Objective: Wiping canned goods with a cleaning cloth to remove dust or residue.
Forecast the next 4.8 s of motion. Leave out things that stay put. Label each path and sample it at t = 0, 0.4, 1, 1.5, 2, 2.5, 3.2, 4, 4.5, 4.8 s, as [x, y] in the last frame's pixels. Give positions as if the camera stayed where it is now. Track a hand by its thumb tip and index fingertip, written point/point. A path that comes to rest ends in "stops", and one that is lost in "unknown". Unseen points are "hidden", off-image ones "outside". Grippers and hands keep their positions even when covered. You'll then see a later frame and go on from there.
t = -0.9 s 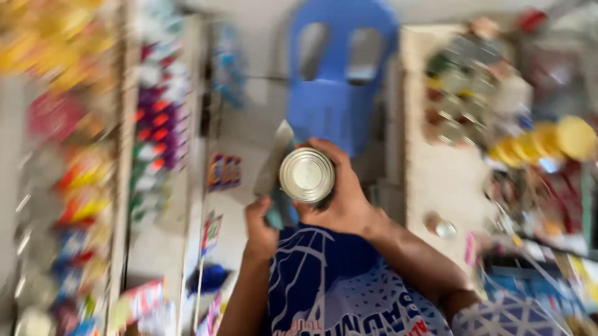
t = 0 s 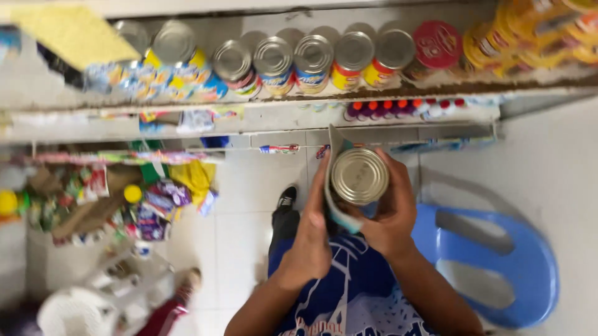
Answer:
tin can with gold lid: [360, 178] [297, 246] [236, 305] [220, 291] [193, 307] [182, 310] [197, 292] [195, 299] [193, 307] [190, 307]
teal and grey cleaning cloth: [332, 185] [268, 235] [206, 304] [180, 322] outside outside [179, 331] outside outside outside
left hand: [315, 210]/[330, 154] [244, 268]/[280, 209] [180, 323]/[215, 270] [145, 333]/[168, 271] outside/[148, 286] outside/[140, 295] outside/[158, 290] outside/[148, 288] outside/[155, 283] outside/[157, 286]
right hand: [337, 207]/[375, 153] [301, 270]/[304, 212] [251, 334]/[231, 276] [243, 320]/[209, 261] [209, 325]/[191, 264] [207, 326]/[192, 262] [224, 317]/[209, 248] [230, 312]/[210, 252] [225, 324]/[200, 262] [218, 324]/[197, 268]

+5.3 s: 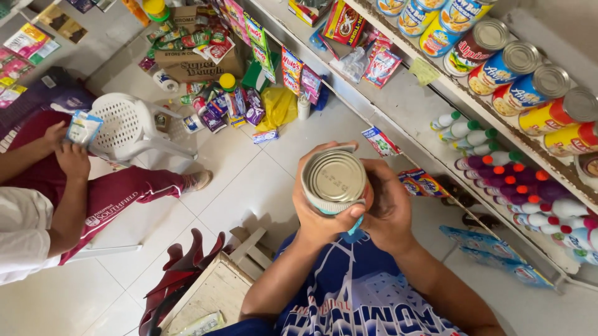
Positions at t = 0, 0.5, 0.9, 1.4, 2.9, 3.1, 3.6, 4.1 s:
tin can with gold lid: [337, 180] [330, 178] [344, 186] [348, 179] [340, 185] [344, 191] [343, 199] [342, 201]
teal and grey cleaning cloth: [320, 201] [313, 200] [322, 205] [330, 202] [322, 204] [321, 212] [312, 215] [303, 193]
left hand: [367, 209]/[330, 142] [362, 202]/[326, 139] [375, 213]/[346, 146] [371, 209]/[351, 142] [357, 224]/[353, 153] [366, 235]/[355, 156] [359, 247]/[359, 162] [306, 231]/[350, 158]
right hand: [346, 219]/[359, 164] [355, 213]/[349, 159] [378, 195]/[357, 171] [379, 197]/[366, 184] [369, 210]/[356, 167] [353, 230]/[353, 170] [363, 245]/[354, 180] [354, 238]/[353, 172]

